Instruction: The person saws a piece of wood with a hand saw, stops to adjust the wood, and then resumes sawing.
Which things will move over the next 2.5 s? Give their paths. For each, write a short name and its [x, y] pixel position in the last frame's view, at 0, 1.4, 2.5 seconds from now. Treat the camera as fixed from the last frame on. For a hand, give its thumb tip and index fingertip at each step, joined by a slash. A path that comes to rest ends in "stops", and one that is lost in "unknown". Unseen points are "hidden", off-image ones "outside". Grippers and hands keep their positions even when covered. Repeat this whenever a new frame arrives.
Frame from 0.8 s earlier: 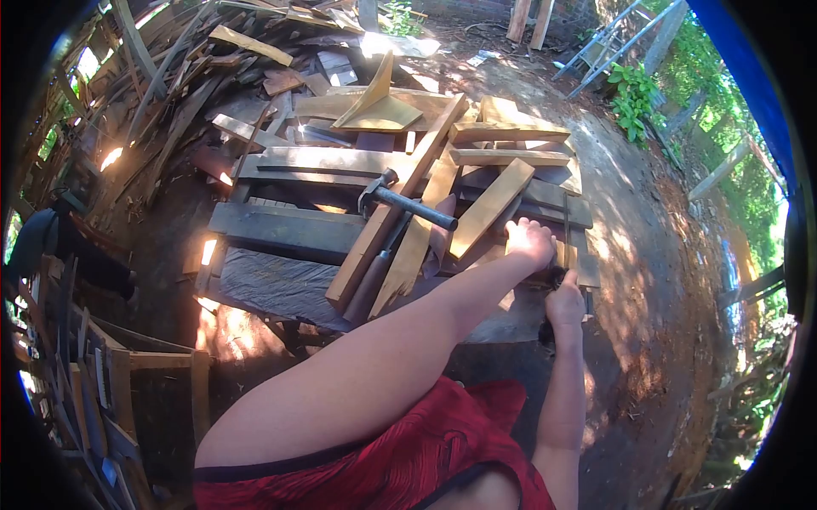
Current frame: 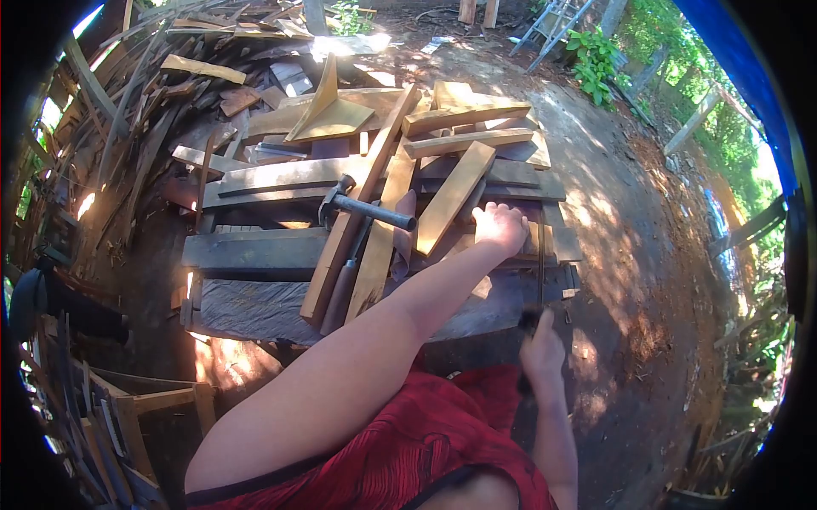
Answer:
hand saw with black handle: [540, 280] [542, 279] [543, 246]
right hand: [531, 333]/[548, 310] [533, 334]/[548, 312] [533, 300]/[548, 279]

